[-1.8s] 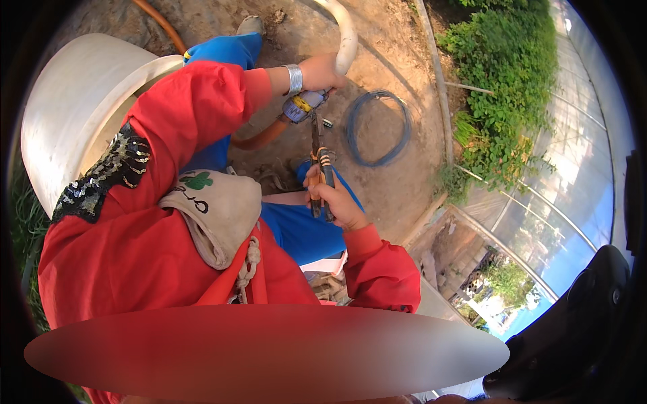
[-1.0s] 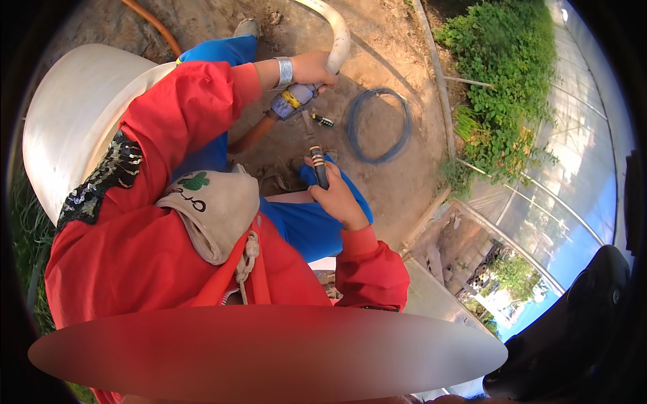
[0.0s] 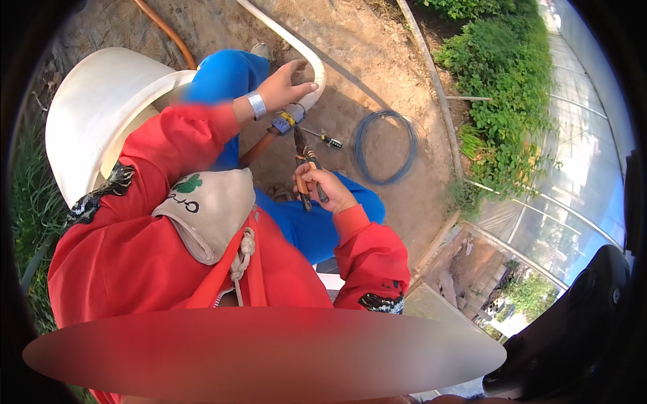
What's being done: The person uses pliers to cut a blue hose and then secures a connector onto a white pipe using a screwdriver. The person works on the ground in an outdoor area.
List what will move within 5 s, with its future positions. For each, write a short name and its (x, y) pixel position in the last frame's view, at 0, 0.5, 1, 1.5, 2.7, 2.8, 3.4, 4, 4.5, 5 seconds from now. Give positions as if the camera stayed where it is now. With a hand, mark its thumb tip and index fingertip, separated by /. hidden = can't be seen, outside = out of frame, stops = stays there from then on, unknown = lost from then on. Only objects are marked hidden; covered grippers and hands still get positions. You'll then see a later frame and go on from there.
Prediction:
black and orange pliers: (305, 162) (291, 173) (291, 171) (295, 167) (329, 149) (338, 145) (340, 121) (342, 125) (338, 125) (321, 150)
white and orange hose with blue connector: (288, 118) (293, 118) (293, 118) (293, 118) (293, 118) (293, 118) (304, 92) stops
left hand: (314, 84)/(304, 62) (310, 160)/(300, 173) (301, 164)/(294, 178) (309, 166)/(305, 171) (335, 138)/(337, 144) (341, 135)/(345, 143) (293, 98)/(279, 100) (310, 93)/(304, 107) (311, 96)/(304, 106) (305, 99)/(298, 99)
right hand: (306, 175)/(299, 172) (286, 178)/(280, 176) (283, 179)/(281, 176) (282, 185)/(279, 188) (328, 166)/(338, 150) (336, 160)/(341, 138) (363, 144)/(360, 116) (355, 143)/(358, 134) (345, 154)/(352, 143) (305, 177)/(306, 159)

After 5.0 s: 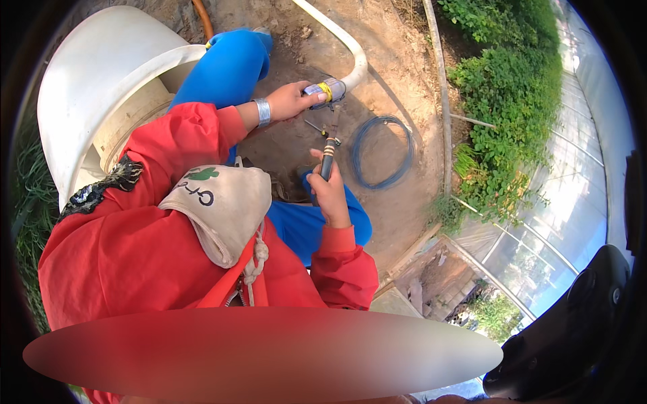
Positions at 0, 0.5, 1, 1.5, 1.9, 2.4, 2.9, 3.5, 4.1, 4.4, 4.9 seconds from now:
black and orange pliers: (330, 151) (324, 147) (339, 124) (343, 117) (330, 125) (312, 140) (330, 144) (351, 139) (350, 139) (351, 139) (333, 170)
white and orange hose with blue connector: (325, 92) (328, 89) (334, 82) (335, 82) (331, 84) (322, 107) (326, 96) (326, 94) (327, 95) (327, 97) (323, 114)
left hand: (324, 97)/(314, 94) (328, 88)/(318, 96) (327, 74)/(319, 91) (326, 72)/(316, 92) (325, 79)/(318, 93) (322, 112)/(312, 108) (324, 96)/(315, 104) (326, 95)/(317, 101) (327, 98)/(318, 102) (326, 102)/(317, 102) (321, 128)/(309, 117)
right hand: (309, 176)/(312, 158) (302, 171)/(320, 152) (324, 146)/(339, 126) (336, 141)/(358, 117) (310, 148)/(338, 116) (291, 144)/(311, 136) (321, 171)/(325, 154) (352, 168)/(358, 146) (351, 166)/(360, 139) (354, 166)/(370, 140) (323, 185)/(321, 180)

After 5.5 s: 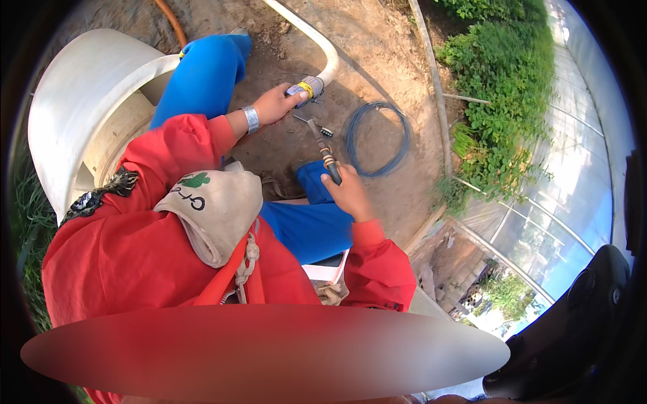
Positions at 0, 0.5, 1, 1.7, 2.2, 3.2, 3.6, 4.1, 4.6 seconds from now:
black and orange pliers: (327, 154) (353, 113) (346, 107) (339, 108) (330, 117) (334, 121) (335, 121) (338, 136) (310, 150)
white and orange hose with blue connector: (306, 89) (310, 93) (313, 92) (312, 95) (308, 104) (305, 105) (308, 110) (303, 121) (289, 122)
left hand: (307, 97)/(299, 97) (314, 99)/(299, 101) (319, 100)/(302, 101) (318, 101)/(302, 103) (316, 110)/(299, 110) (308, 113)/(293, 107) (310, 119)/(295, 109) (306, 126)/(292, 121) (288, 121)/(277, 125)
right hand: (323, 180)/(330, 165) (363, 130)/(370, 107) (354, 127)/(363, 106) (347, 126)/(354, 106) (334, 125)/(346, 117) (357, 120)/(346, 116) (359, 118)/(361, 108) (353, 140)/(361, 132) (319, 160)/(317, 155)

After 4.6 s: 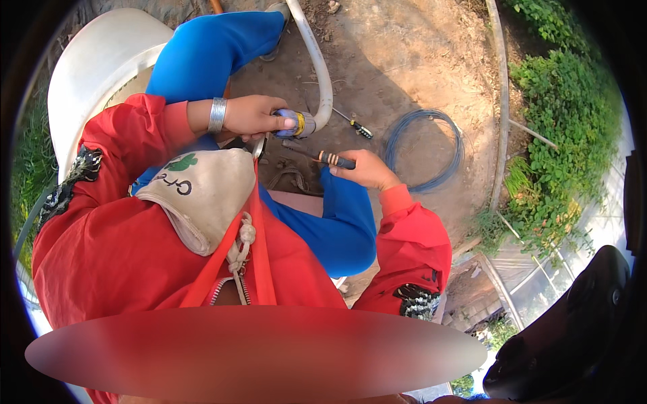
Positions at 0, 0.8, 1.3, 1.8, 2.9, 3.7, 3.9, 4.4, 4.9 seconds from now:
black and orange pliers: (326, 158) (340, 137) (322, 141) (303, 138) (329, 157) (361, 133) (362, 129) (343, 159) (388, 172)
white and orange hose with blue connector: (296, 123) (304, 96) (290, 104) (324, 82) (335, 72) (332, 76) (330, 75) (334, 87) (346, 84)
left hand: (292, 124)/(286, 124) (310, 112)/(292, 118) (291, 114)/(281, 126) (328, 84)/(322, 108) (339, 74)/(325, 91) (329, 77)/(314, 99) (327, 75)/(307, 97) (331, 89)/(317, 108) (352, 80)/(335, 100)
right hand: (331, 172)/(334, 164) (358, 155)/(372, 152) (324, 156)/(321, 143) (291, 153)/(271, 152) (309, 172)/(321, 160) (355, 156)/(368, 139) (359, 154)/(368, 136) (318, 189)/(323, 188) (365, 177)/(375, 163)

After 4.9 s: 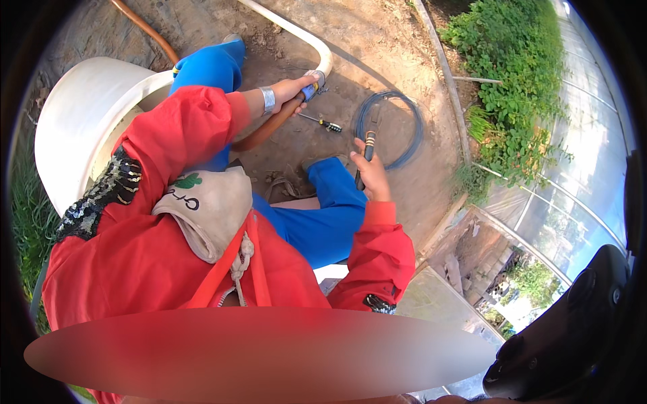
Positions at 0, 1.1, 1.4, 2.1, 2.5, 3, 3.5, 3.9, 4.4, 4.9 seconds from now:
black and orange pliers: (369, 143) (370, 160) (362, 146) (375, 146) (356, 160) stops
white and orange hose with blue connector: (311, 85) (305, 129) stops
left hand: (319, 77)/(309, 98) (330, 104)/(330, 99) (326, 105)/(328, 99) (351, 97)/(349, 88) (367, 117)/(363, 111) (384, 122)/(381, 126) (392, 126)/(389, 128) (390, 124)/(387, 126) stops
right hand: (352, 152)/(356, 141) (360, 162)/(360, 165) (353, 149)/(353, 152) (367, 148)/(366, 144) (351, 163)/(347, 157) (354, 170)/(352, 163) (354, 168)/(353, 162) stops

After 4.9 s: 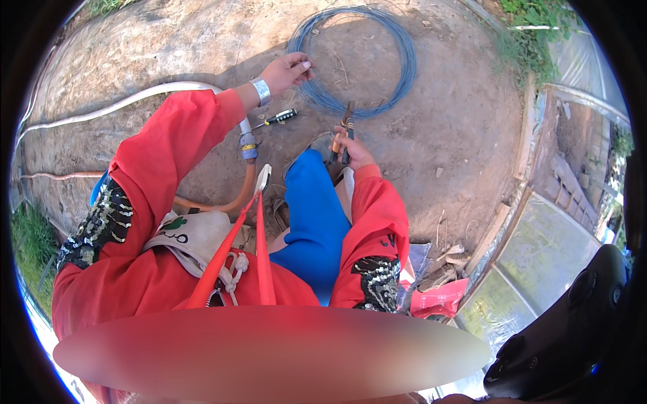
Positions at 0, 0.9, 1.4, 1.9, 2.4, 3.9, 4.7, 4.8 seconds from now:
black and orange pliers: (345, 127) (338, 130) (322, 136) (326, 136) (329, 135) (326, 131) (216, 147) (201, 160)
short piece of thin wire: (312, 75) (313, 77) (275, 90) (282, 103) (292, 103) (328, 70) (127, 179) (125, 197)
left hand: (309, 62)/(314, 67) (308, 67)/(313, 69) (267, 72)/(270, 76) (273, 80)/(275, 80) (283, 81)/(286, 83) (314, 92)/(318, 91) (80, 168)/(85, 149) (82, 187)/(86, 169)
right hand: (336, 137)/(336, 127) (334, 133)/(327, 140) (314, 138)/(314, 151) (321, 139)/(320, 148) (325, 138)/(323, 144) (321, 138)/(322, 144) (221, 158)/(218, 150) (200, 170)/(201, 161)

